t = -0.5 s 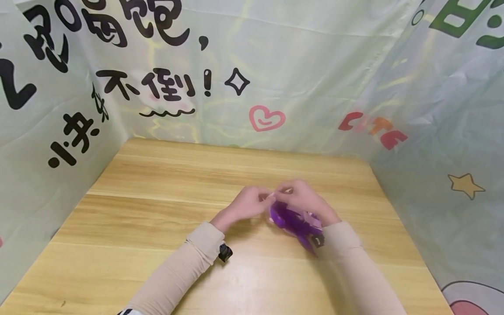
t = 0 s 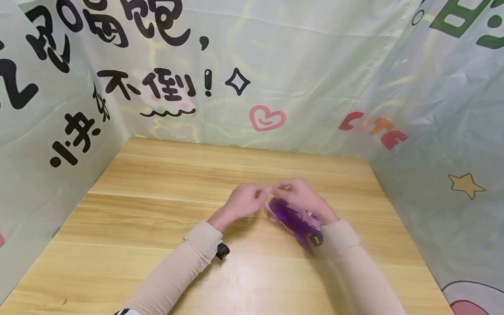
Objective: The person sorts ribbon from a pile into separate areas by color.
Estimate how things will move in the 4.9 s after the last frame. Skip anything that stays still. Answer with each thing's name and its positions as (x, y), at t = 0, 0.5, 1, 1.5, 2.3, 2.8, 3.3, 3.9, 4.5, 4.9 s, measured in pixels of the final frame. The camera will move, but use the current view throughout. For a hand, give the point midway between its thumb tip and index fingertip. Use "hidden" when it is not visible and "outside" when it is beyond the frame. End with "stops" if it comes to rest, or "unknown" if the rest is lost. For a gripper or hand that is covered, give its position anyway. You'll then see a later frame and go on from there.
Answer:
light pink ribbon: (268, 194) (259, 186) (249, 181) (238, 173) (238, 169) (221, 179) (222, 178) (223, 174) (235, 165) (238, 162)
bunch of dark purple ribbons: (294, 220) (288, 213) (280, 211) stops
left hand: (272, 194) (249, 189) (236, 184) (210, 178) (188, 169) (173, 166) (183, 168) (180, 165) (176, 161) (175, 156)
right hand: (275, 193) (279, 186) (284, 182) (292, 174) (310, 173) (312, 170) (276, 171) (274, 185) (301, 170) (310, 170)

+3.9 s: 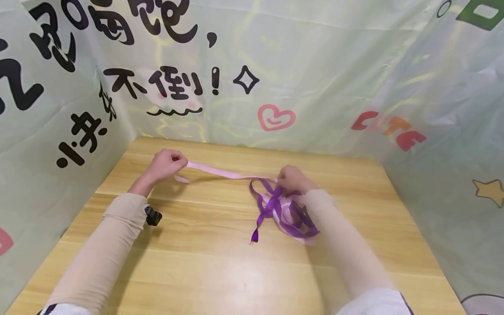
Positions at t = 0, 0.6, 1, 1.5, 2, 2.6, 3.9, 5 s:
light pink ribbon: (230, 175) (243, 166) (246, 162) (251, 167) stops
light pink ribbon: hidden hidden hidden hidden hidden hidden (272, 206) (253, 174)
bunch of dark purple ribbons: (286, 214) (286, 214) (286, 214) (286, 214) (286, 214) (286, 214) (290, 236) (286, 235)
left hand: (187, 165) (183, 161) (182, 157) (191, 161) (195, 157) (251, 183) (271, 207) (205, 171)
right hand: (283, 186) (311, 172) (320, 172) (326, 175) (322, 169) (296, 194) (284, 210) (310, 182)

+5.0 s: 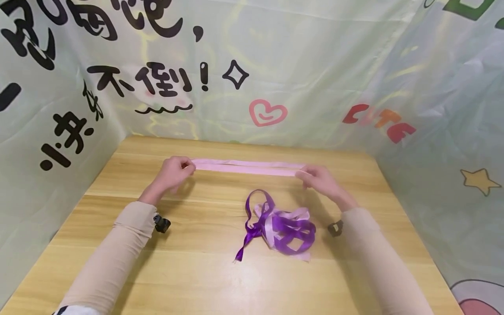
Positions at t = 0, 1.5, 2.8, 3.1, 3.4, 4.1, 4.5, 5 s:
light pink ribbon: hidden hidden hidden (269, 230) (269, 230) (272, 225) (267, 213) (262, 203)
left hand: (197, 169) (183, 163) (203, 164) (236, 181) (262, 210) (270, 233) (261, 219) (246, 207)
right hand: (302, 177) (306, 171) (303, 174) (291, 191) (282, 211) (276, 226) (275, 218) (280, 208)

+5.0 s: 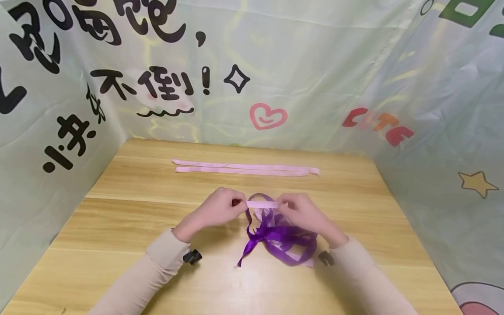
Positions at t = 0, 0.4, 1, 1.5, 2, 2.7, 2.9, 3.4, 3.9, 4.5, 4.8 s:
light pink ribbon: (262, 205) (254, 195) (251, 192) (246, 184) (246, 181) (243, 176) (243, 175) (244, 178) (244, 174) stops
left hand: (247, 209) (227, 195) (208, 185) (199, 177) (183, 175) (169, 173) (168, 175) (170, 176) (172, 175) (171, 166) (180, 161)
right hand: (280, 210) (282, 205) (282, 203) (288, 196) (300, 190) (320, 181) (322, 181) (322, 187) (325, 184) (328, 177) (324, 171)

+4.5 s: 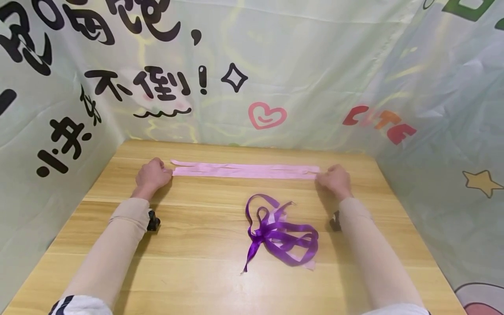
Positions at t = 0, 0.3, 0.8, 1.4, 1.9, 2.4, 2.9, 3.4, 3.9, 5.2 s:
light pink ribbon: (288, 234) (288, 234) (288, 234) (276, 226) (272, 220) (275, 219) (267, 225) (253, 215) (243, 212) (243, 186)
left hand: (169, 168) (178, 163) (230, 189) (270, 216) (281, 225) (276, 227) (260, 234) (236, 223) (218, 221) (195, 185)
right hand: (328, 176) (324, 171) (291, 202) (286, 225) (279, 223) (281, 222) (292, 218) (308, 208) (312, 201) (318, 186)

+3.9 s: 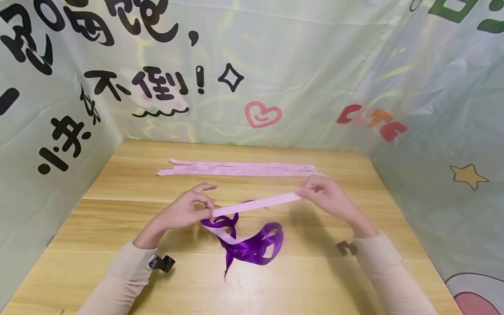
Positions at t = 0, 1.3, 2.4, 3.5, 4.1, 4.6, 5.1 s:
light pink ribbon: (240, 207) (240, 183) (241, 179) stops
left hand: (216, 216) (193, 182) (177, 179) (176, 177) (181, 172) (231, 206) (244, 219)
right hand: (307, 196) (312, 182) (310, 181) (313, 182) (322, 171) (279, 192) (252, 206)

